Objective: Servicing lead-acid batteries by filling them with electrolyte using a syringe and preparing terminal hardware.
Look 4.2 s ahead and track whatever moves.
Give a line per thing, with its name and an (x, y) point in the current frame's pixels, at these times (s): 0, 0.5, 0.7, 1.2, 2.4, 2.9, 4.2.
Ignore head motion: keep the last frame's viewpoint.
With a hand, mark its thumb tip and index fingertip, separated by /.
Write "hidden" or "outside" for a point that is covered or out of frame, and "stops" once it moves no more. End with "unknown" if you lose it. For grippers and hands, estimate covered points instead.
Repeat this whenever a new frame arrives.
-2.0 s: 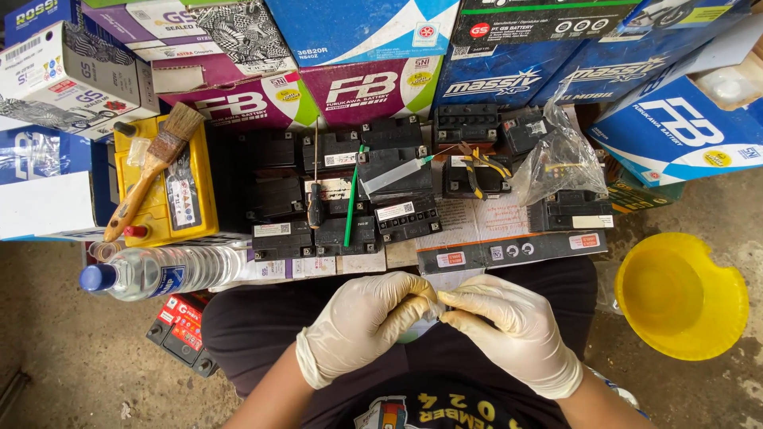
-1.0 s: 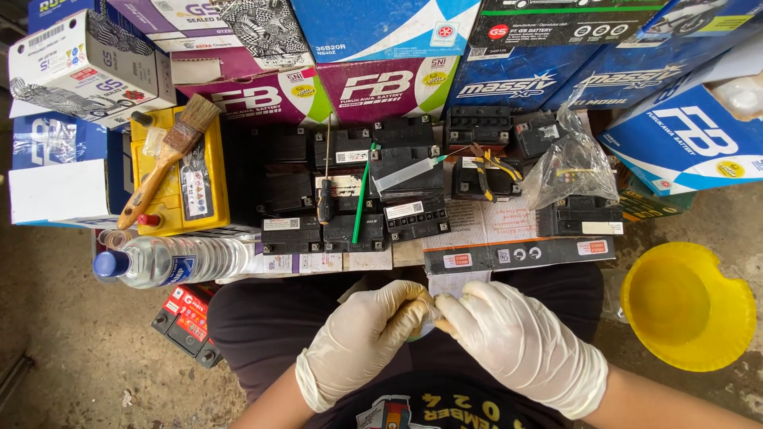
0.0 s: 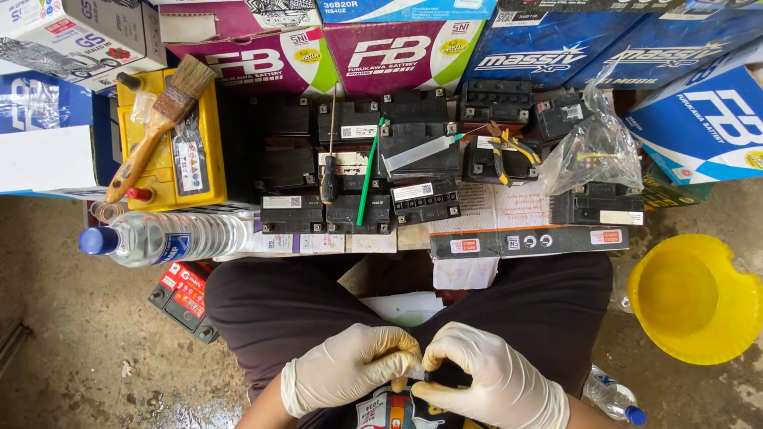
small translucent plastic plunger with black tip: (416, 373) (422, 409) (425, 420) (397, 323) (334, 233) (328, 238) (391, 207)
small clear plastic wrapper: (416, 373) (407, 350) (404, 342) (397, 323) (335, 232) (328, 238) (392, 207)
left hand: (414, 359)/(416, 369) (419, 395)/(424, 397) (422, 402)/(426, 408) (368, 328)/(374, 336) (324, 233)/(333, 233) (320, 240)/(329, 239) (385, 202)/(391, 205)
right hand: (413, 388)/(430, 368) (412, 409)/(443, 410) (411, 422)/(441, 419) (423, 336)/(417, 318) (319, 270)/(324, 270) (337, 291)/(342, 293) (423, 203)/(420, 201)

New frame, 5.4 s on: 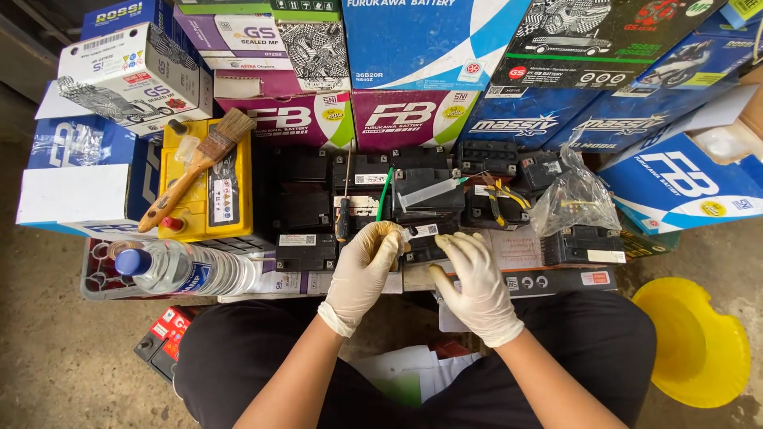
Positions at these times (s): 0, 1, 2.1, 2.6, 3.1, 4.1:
small translucent plastic plunger with black tip: (402, 237) (432, 221) (423, 232) (411, 221) (378, 231) (379, 238)
small clear plastic wrapper: (404, 237) (432, 221) (424, 232) (411, 221) (379, 231) (379, 238)
left hand: (398, 234)/(404, 235) (424, 217)/(427, 212) (416, 222)/(422, 229) (404, 219)/(407, 223) (369, 222)/(377, 232) (370, 230)/(377, 241)
right hand: (431, 267)/(435, 238) (424, 233)/(442, 232) (427, 243)/(433, 246) (416, 236)/(414, 212) (386, 245)/(383, 225) (384, 255)/(385, 228)

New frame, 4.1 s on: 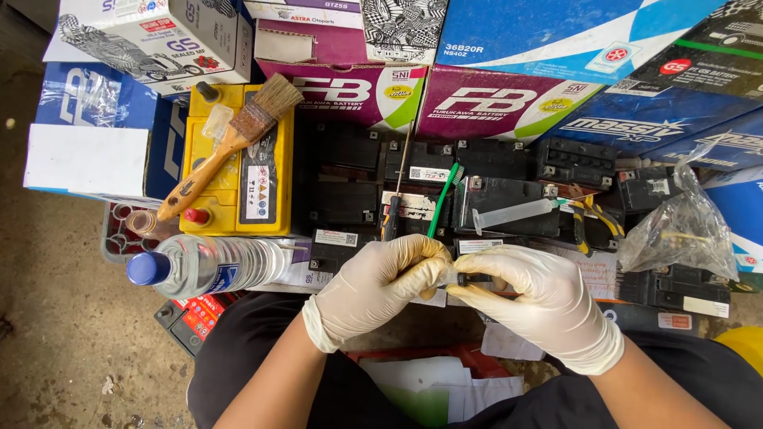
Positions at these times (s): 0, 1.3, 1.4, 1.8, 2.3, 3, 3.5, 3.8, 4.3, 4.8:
screwdriver with black and orange handle: (395, 200) (465, 251) (451, 248) (457, 250) (458, 251) (458, 250) (459, 253) (449, 256) (437, 263) (431, 252)
small translucent plastic plunger with black tip: (451, 274) (361, 196) (369, 195) (392, 198) (399, 201) (399, 202) (406, 202) (405, 207) (401, 225) (399, 217)
small clear plastic wrapper: (451, 274) (349, 193) (360, 191) (394, 192) (399, 198) (400, 198) (410, 199) (407, 208) (401, 227) (394, 216)
left hand: (441, 265)/(447, 277) (345, 201)/(353, 193) (357, 202)/(361, 191) (383, 204)/(381, 195) (386, 209)/(386, 201) (389, 210)/(389, 201) (401, 214)/(398, 204) (409, 222)/(399, 213) (404, 241)/(397, 229) (400, 231)/(393, 226)
right hand: (453, 295)/(461, 264) (488, 294)/(472, 229) (489, 310)/(464, 255) (483, 296)/(471, 247) (486, 289)/(470, 244) (486, 291)/(469, 243) (474, 293)/(467, 246) (464, 294)/(452, 249) (450, 290)/(438, 262) (446, 282)/(433, 247)

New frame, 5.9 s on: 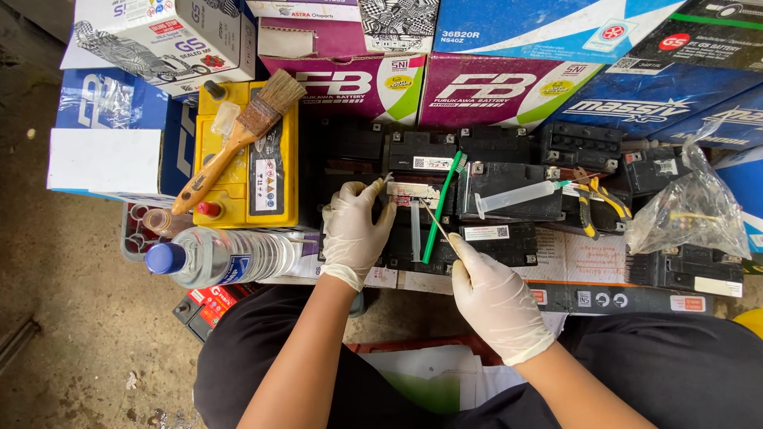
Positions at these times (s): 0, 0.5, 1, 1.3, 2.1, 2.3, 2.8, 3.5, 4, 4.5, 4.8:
screwdriver with black and orange handle: (447, 237) (448, 234) (446, 235) (445, 236) (456, 239) (444, 243) (452, 248) (454, 248) (456, 249) (448, 248) (446, 253)
small translucent plastic plunger with black tip: (415, 230) (415, 230) (415, 230) (415, 230) (406, 215) (401, 207) (403, 217) (405, 216) (406, 217) (414, 213) (414, 212)
small clear plastic wrapper: (385, 181) (372, 185) (374, 197) stops
left hand: (391, 206)/(381, 186) (381, 204)/(366, 187) (373, 207)/(365, 191) (376, 201)/(364, 182) (415, 216)/(409, 203) (401, 219)/(397, 201) (402, 232)/(403, 192) (403, 229)/(409, 196) (400, 231)/(407, 199) (411, 229)/(412, 197) (414, 230)/(413, 196)
right hand: (461, 266)/(447, 236) (460, 264)/(449, 235) (460, 266)/(447, 235) (459, 265)/(446, 235) (477, 277)/(461, 234) (480, 292)/(454, 245) (486, 288)/(469, 252) (490, 290)/(468, 252) (493, 290)/(471, 251) (466, 285)/(456, 245) (452, 289)/(448, 251)

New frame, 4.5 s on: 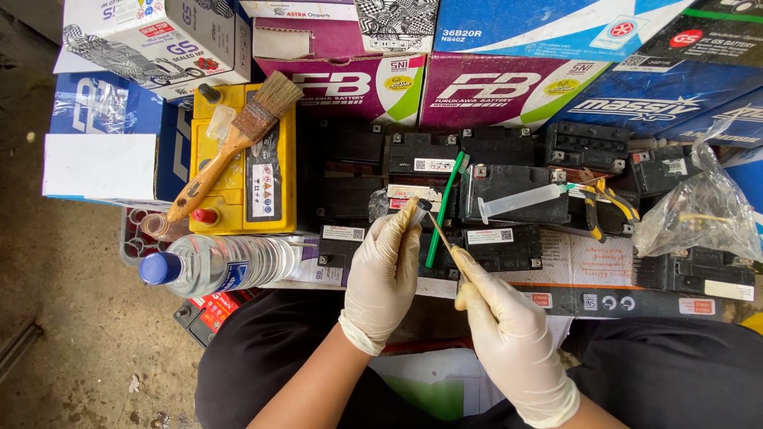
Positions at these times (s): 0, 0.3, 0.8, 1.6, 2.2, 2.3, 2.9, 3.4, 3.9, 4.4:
small translucent plastic plunger with black tip: (416, 218) (416, 217) (414, 219) (414, 218) (424, 222) (428, 225) (438, 248) (437, 261) (433, 272) (430, 269)
left hand: (413, 235)/(414, 201) (416, 236)/(415, 201) (409, 237)/(407, 195) (410, 237)/(407, 197) (416, 239)/(415, 199) (422, 246)/(420, 203) (429, 264)/(440, 235) (424, 275)/(434, 258) (416, 286)/(431, 271) (419, 273)/(433, 260)
right hand: (471, 292)/(460, 251) (456, 296)/(451, 257) (447, 293)/(444, 257) (460, 288)/(452, 252) (442, 284)/(452, 225) (444, 268)/(457, 211) (456, 256)/(447, 233) (460, 269)/(448, 252) (459, 281)/(442, 269) (460, 263)/(441, 247)

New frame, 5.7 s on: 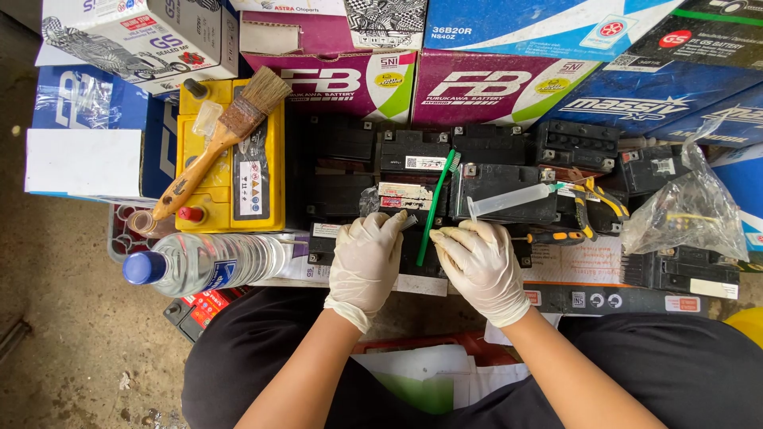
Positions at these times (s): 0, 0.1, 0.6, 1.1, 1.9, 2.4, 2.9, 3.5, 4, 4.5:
small translucent plastic plunger with black tip: (405, 222) (403, 221) (353, 189) (360, 199) (430, 228) (445, 239) (448, 237) (447, 231) (518, 298) (518, 290)
left hand: (397, 234)/(403, 217) (395, 232)/(400, 216) (365, 204)/(349, 178) (378, 197)/(372, 189) (446, 236)/(440, 208) (459, 240)/(456, 227) (468, 234)/(468, 229) (461, 227)/(468, 224) (509, 295)/(525, 288) (509, 286)/(525, 274)
right hand: (439, 238)/(434, 237) (438, 237)/(433, 238) (431, 244)/(430, 239) (433, 243)/(433, 237) (462, 235)/(458, 230) (498, 247)/(491, 246) (528, 252)/(510, 236) (515, 285)/(504, 274) (696, 223)/(676, 208) (750, 224)/(739, 206)

